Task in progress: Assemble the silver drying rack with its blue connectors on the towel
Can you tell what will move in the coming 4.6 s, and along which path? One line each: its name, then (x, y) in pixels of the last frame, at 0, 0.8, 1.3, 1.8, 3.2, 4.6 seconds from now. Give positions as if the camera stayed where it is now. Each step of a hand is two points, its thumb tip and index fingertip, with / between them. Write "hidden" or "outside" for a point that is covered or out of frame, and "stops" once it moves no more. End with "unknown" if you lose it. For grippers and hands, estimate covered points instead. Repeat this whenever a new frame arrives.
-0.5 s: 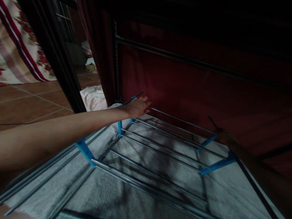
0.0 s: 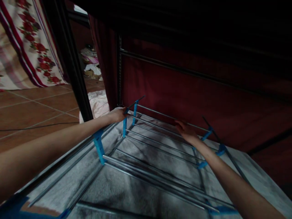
silver metal rod: hidden (170, 130) (170, 130) (170, 130) (164, 127) (166, 128)
left hand: (128, 115)/(127, 110) (157, 132)/(160, 130) (148, 201)/(167, 196) (152, 192)/(166, 182) (206, 148)/(205, 147) (208, 147)/(205, 147)
right hand: (178, 126)/(174, 122) (167, 210)/(159, 193) (164, 201)/(160, 184) (161, 204)/(157, 190) (219, 144)/(215, 147) (220, 146)/(216, 146)

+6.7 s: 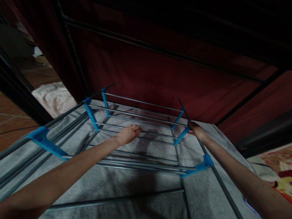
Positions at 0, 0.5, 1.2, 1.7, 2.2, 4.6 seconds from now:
left hand: (138, 134)/(142, 132) (141, 134)/(145, 134) (143, 142)/(148, 140) (146, 141)/(149, 139) (146, 141)/(149, 140) (97, 165)/(103, 154)

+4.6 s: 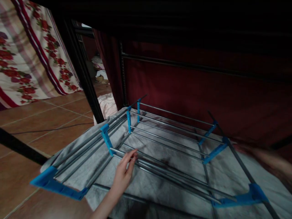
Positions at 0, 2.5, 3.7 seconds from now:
silver metal rod: hidden (153, 140) (144, 143)
left hand: (134, 160)/(138, 152) (141, 144)/(144, 131) (160, 143)/(161, 142)
right hand: (236, 144)/(234, 137) (170, 152)/(163, 146) (212, 123)/(205, 122)

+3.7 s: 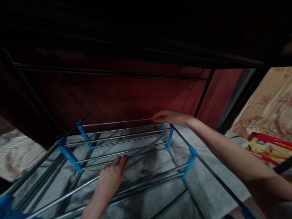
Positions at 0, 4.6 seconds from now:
silver drying rack with blue connectors: (130, 167) (116, 171)
silver metal rod: (103, 176) (130, 146)
left hand: (123, 162)/(125, 159) (53, 156)/(63, 158)
right hand: (156, 121)/(152, 121) (90, 157)/(86, 159)

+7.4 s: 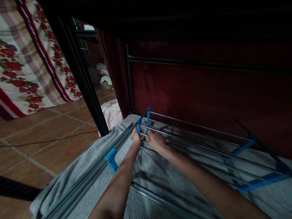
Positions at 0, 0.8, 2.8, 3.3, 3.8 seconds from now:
silver drying rack with blue connectors: (176, 173) (176, 173) (181, 178) (180, 183) (185, 185)
silver metal rod: (187, 156) (188, 156) (188, 150) (198, 157) (198, 157)
left hand: (136, 124)/(142, 131) (135, 124)/(141, 131) (135, 124)/(142, 130) (136, 124)/(141, 130) (146, 164)/(148, 159)
right hand: (147, 137)/(147, 133) (147, 137)/(147, 137) (156, 140)/(156, 141) (164, 159)/(160, 155) outside

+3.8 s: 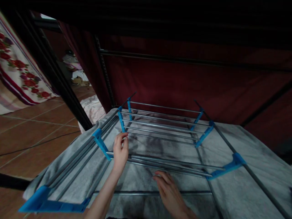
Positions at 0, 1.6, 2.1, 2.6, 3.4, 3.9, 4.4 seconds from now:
right hand: (160, 184)/(151, 180) (184, 196)/(180, 184) (196, 203)/(195, 188) (209, 177)/(210, 170) (210, 177)/(212, 174) unknown

